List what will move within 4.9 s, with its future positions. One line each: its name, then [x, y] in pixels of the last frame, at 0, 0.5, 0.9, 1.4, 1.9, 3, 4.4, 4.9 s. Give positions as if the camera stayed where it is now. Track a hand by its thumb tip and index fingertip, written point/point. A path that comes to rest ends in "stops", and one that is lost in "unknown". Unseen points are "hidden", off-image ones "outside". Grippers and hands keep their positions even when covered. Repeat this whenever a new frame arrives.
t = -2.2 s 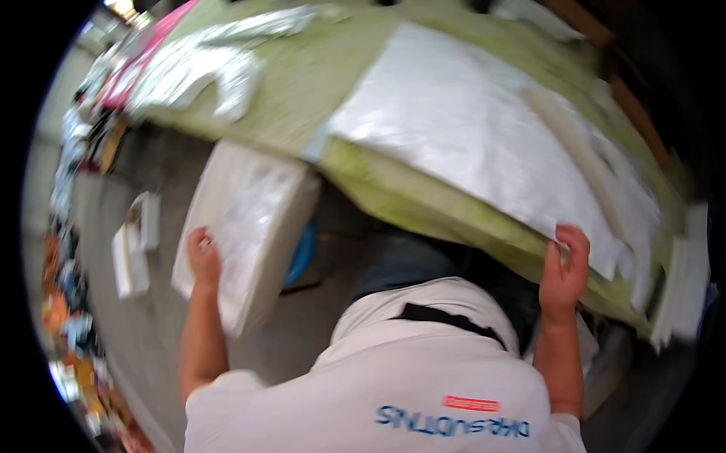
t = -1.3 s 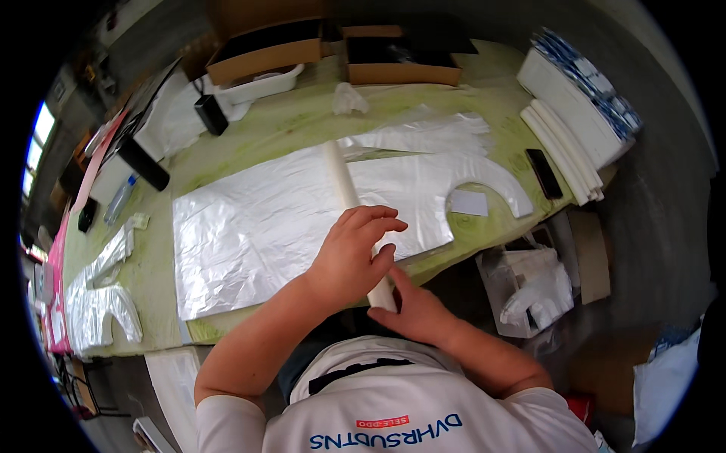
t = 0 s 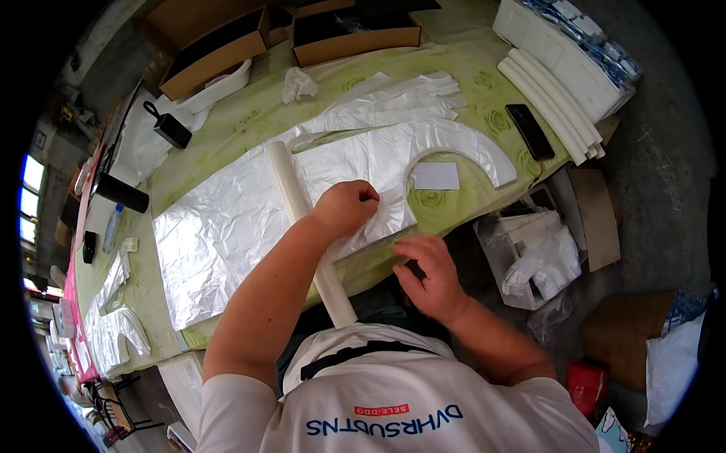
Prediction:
cream rolled paper tube: [306, 224] [306, 224] [306, 224] [306, 224] [306, 224] [266, 253] [228, 267] [227, 268]
left hand: [374, 205]/[372, 204] [370, 199]/[370, 201] [368, 194]/[367, 198] [362, 136]/[360, 138] [211, 227]/[198, 217] [284, 230]/[287, 210] [253, 259]/[253, 232] [259, 263]/[258, 241]
right hand: [399, 269]/[399, 251] [391, 239]/[390, 217] [390, 178]/[390, 159] [395, 164]/[393, 145] [419, 146]/[441, 125] [297, 292]/[285, 277] [285, 195]/[279, 168] [233, 275]/[220, 253]

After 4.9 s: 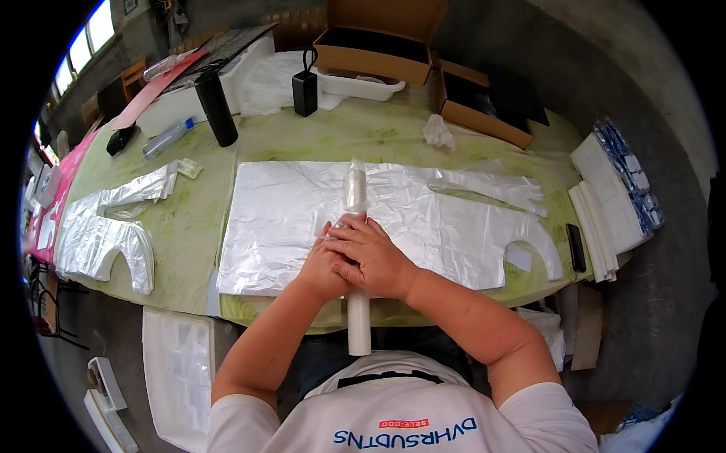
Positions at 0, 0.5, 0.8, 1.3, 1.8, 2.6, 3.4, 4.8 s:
cream rolled paper tube: [357, 258] [351, 258] [327, 258] [241, 249] [230, 255] [363, 304] [414, 297] [484, 313]
thin white plastic apron: [354, 226] [346, 228] [324, 232] [243, 231] [227, 238] [362, 288] [402, 280] [404, 267]
left hand: [362, 266]/[369, 245] [368, 241]/[378, 231] [328, 244]/[328, 232] [245, 259]/[238, 223] [240, 267]/[223, 228] [377, 384]/[369, 343] [367, 233]/[351, 206] [391, 278]/[396, 232]
right hand: [337, 266]/[330, 238] [321, 270]/[314, 253] [365, 295]/[362, 287] [387, 329]/[384, 324] [399, 327]/[396, 322] [361, 316]/[350, 322] [428, 332]/[421, 313] [498, 368]/[504, 342]

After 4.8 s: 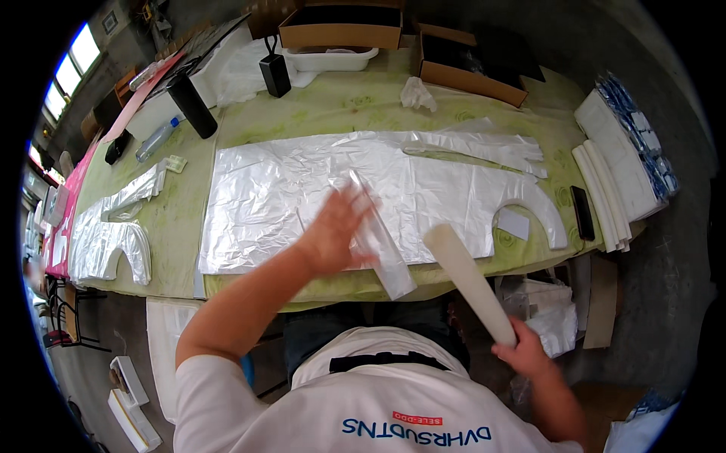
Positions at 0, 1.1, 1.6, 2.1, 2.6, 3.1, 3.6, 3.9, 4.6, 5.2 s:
cream rolled paper tube: [473, 285] [401, 171] stops
thin white plastic apron: [378, 238] [376, 264] [357, 224] [369, 269] [367, 236] [367, 238] [365, 255] [369, 268] [366, 236] [367, 223]
left hand: [366, 250]/[366, 201] [366, 289]/[388, 261] [354, 258]/[351, 228] [354, 267]/[357, 240] [349, 257]/[341, 230] [381, 265]/[365, 209] [371, 296]/[370, 247] [358, 288]/[369, 256] [358, 238]/[346, 232] [378, 303]/[374, 271]
right hand: [491, 347]/[499, 318] [392, 270]/[381, 260] [373, 247]/[374, 237] [379, 278]/[360, 268] [369, 244]/[369, 237] [362, 227]/[368, 224] [382, 281]/[385, 269] [393, 271]/[382, 260] [380, 239]/[389, 242] [382, 232]/[384, 204]

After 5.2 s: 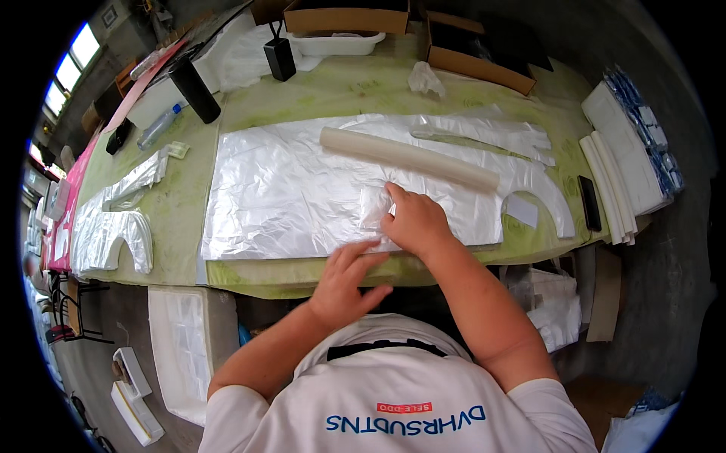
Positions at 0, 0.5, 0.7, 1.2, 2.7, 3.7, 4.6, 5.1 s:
cream rolled paper tube: [413, 156] [413, 156] [413, 156] [413, 156] [413, 156] [410, 170] [390, 200] [390, 200]
thin white plastic apron: [375, 207] [371, 290] [373, 302] [330, 310] [214, 386] hidden hidden hidden
left hand: [386, 288]/[383, 255] [374, 287]/[380, 278] [367, 298]/[373, 286] [311, 322]/[312, 315] [227, 399]/[211, 393] [329, 242]/[319, 209] [468, 229]/[467, 200] [471, 218]/[464, 212]
right hand: [391, 216]/[393, 188] [389, 294]/[388, 262] [383, 290]/[381, 274] [377, 301]/[372, 289] [469, 235]/[464, 228] [461, 220]/[475, 203] [434, 292]/[440, 273] [454, 295]/[457, 284]

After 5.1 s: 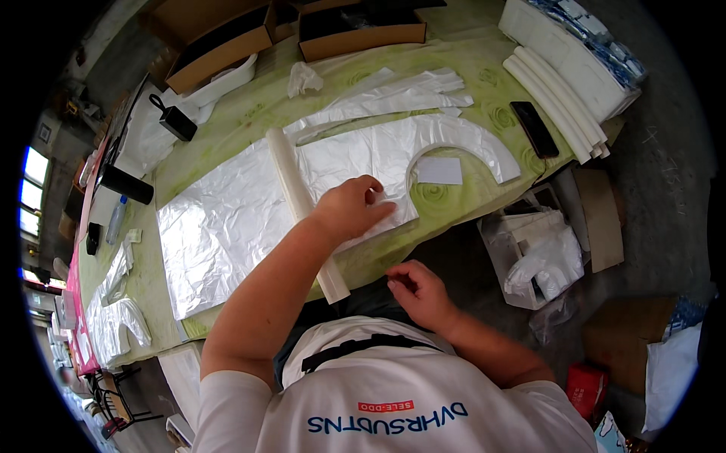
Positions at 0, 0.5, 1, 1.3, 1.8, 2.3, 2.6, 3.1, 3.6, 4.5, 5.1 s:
cream rolled paper tube: [304, 212] [304, 212] [304, 212] [304, 212] [304, 212] [304, 212] [304, 212] [304, 218] [304, 220] [270, 240] [275, 237]
thin white plastic apron: [293, 206] [291, 204] [290, 201] [294, 201] [312, 197] [292, 207] [299, 204] [299, 201] [296, 200] [285, 218] [285, 208]
left hand: [381, 202]/[375, 197] [368, 190]/[369, 191] [360, 185]/[363, 188] [377, 158]/[366, 156] [248, 163]/[244, 158] [257, 229]/[248, 200] [291, 237]/[278, 206] [295, 238]/[280, 205] [289, 215]/[290, 207] [263, 260]/[258, 226] [263, 258]/[257, 225]
right hand: [390, 286]/[390, 274] [398, 259]/[396, 249] [385, 210]/[382, 197] [392, 163]/[384, 133] [416, 146]/[432, 117] [445, 135]/[450, 124] [354, 227]/[348, 206] [319, 299]/[288, 275] [309, 275]/[296, 256] [426, 85]/[444, 80] [306, 174]/[310, 141]

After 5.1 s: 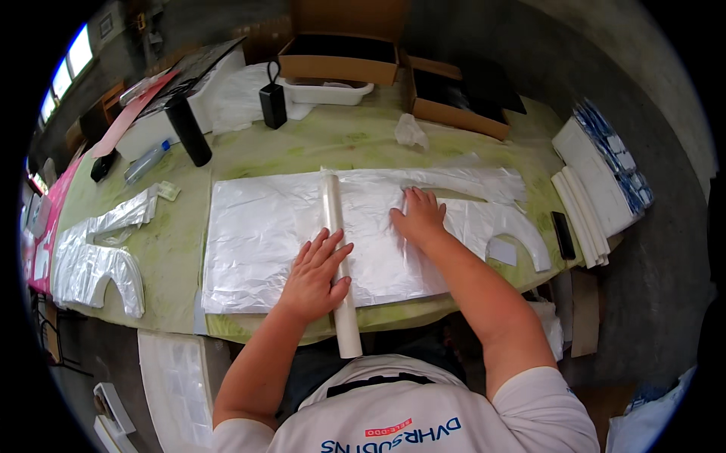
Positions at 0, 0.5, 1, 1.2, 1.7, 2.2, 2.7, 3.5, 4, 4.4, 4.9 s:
cream rolled paper tube: [339, 264] [340, 262] [328, 264] [294, 268] [228, 267] [199, 272] [307, 308] [363, 295] stops
thin white plastic apron: [336, 238] [329, 240] [318, 241] [289, 245] [230, 251] [200, 254] [304, 296] [355, 281] stops
left hand: [343, 281]/[349, 248] [311, 288]/[317, 270] [337, 261]/[343, 252] [301, 274]/[297, 255] [244, 280]/[225, 245] [214, 294]/[188, 258] [330, 329]/[292, 296] [310, 229]/[296, 214] [315, 207]/[305, 218] [312, 201]/[311, 224] [311, 209]/[311, 216]
right hand: [390, 218]/[401, 190] [317, 279]/[313, 254] [318, 292]/[309, 280] [355, 324]/[347, 317] [371, 349]/[362, 347] [377, 350]/[370, 347] [354, 355]/[345, 317] [402, 353]/[396, 315] [398, 341]/[390, 303] [408, 350]/[400, 312] [401, 344]/[396, 304]

